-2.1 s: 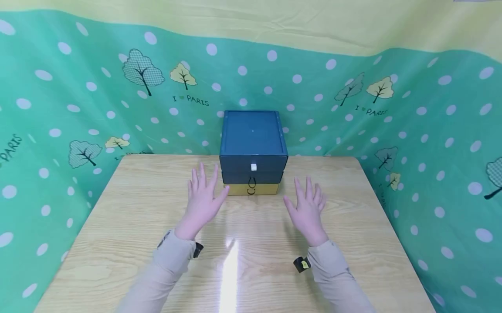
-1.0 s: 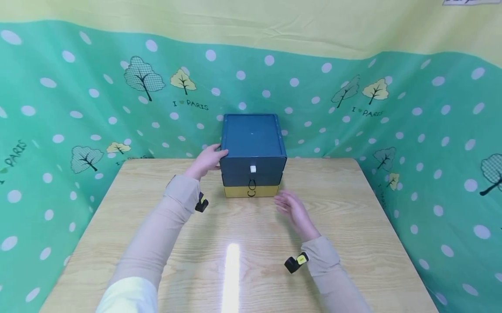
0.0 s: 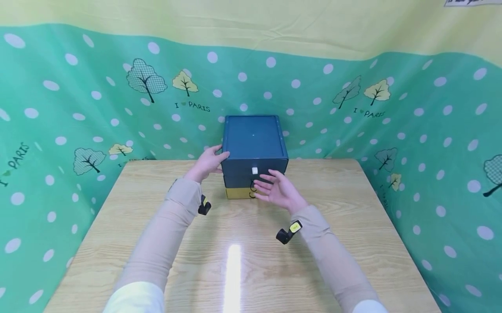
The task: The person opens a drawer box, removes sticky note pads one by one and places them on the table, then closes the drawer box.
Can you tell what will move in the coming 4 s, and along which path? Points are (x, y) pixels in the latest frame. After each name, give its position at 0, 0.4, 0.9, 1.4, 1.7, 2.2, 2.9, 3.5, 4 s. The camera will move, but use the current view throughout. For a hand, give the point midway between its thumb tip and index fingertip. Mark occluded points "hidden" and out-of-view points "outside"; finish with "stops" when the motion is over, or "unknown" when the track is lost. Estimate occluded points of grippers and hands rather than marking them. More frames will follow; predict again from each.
right hand: (261, 174) (257, 172) (252, 171) (250, 170) (250, 170) (250, 171) (250, 173) (251, 177) (252, 179)

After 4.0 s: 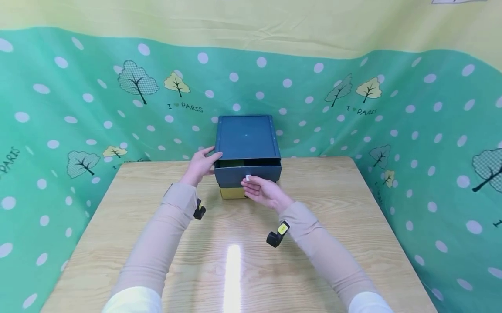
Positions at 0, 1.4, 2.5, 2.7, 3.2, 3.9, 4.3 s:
right hand: (244, 179) (244, 182) (243, 188) (243, 188) (243, 189) (243, 193) (243, 195)

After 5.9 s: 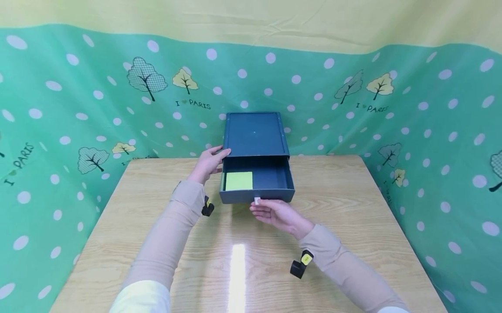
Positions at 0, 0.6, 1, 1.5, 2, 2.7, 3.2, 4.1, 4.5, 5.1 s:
dark blue drawer with white pull tab: (256, 181) (257, 183) (257, 183) (257, 185) (258, 187) (259, 189) stops
right hand: (253, 204) (252, 209) (251, 212) (251, 216) (252, 219) (252, 224) (252, 226) (254, 231) (256, 236) (266, 234)

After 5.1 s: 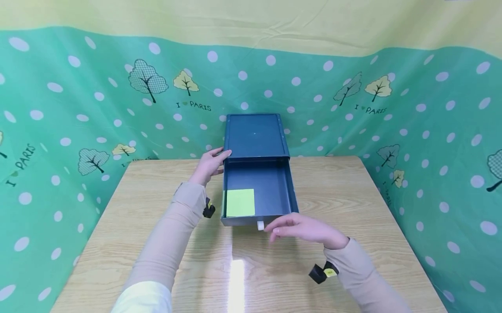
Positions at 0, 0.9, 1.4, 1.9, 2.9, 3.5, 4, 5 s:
right hand: (267, 234) (256, 202) (243, 179) (240, 176) (236, 188) (241, 195) (246, 200) (245, 201)

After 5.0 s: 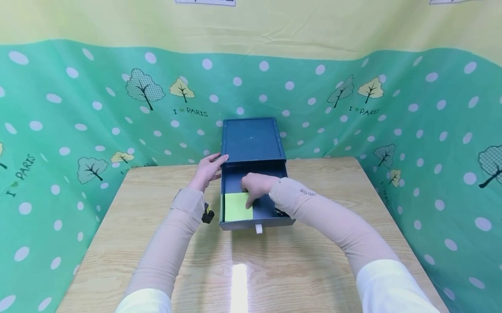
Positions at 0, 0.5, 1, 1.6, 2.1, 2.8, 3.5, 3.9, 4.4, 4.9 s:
yellow-green sticky note pad: (238, 207) (238, 204) (239, 201) (242, 198) (242, 191) (245, 188) (249, 184) (252, 180) (256, 176) (266, 174)
right hand: (242, 204) (244, 197) (240, 190) (244, 185) (245, 180) (248, 177) (253, 173) (256, 169) (260, 164) (270, 163)

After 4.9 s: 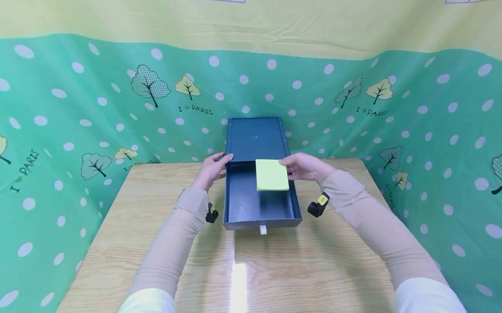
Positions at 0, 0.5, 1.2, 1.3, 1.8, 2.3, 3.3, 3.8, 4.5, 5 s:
yellow-green sticky note pad: (272, 175) (286, 176) (305, 174) (308, 174) (320, 177) (330, 178) (337, 198) (333, 203) stops
right hand: (276, 164) (289, 165) (308, 165) (310, 166) (325, 169) (335, 172) (343, 192) (341, 199) stops

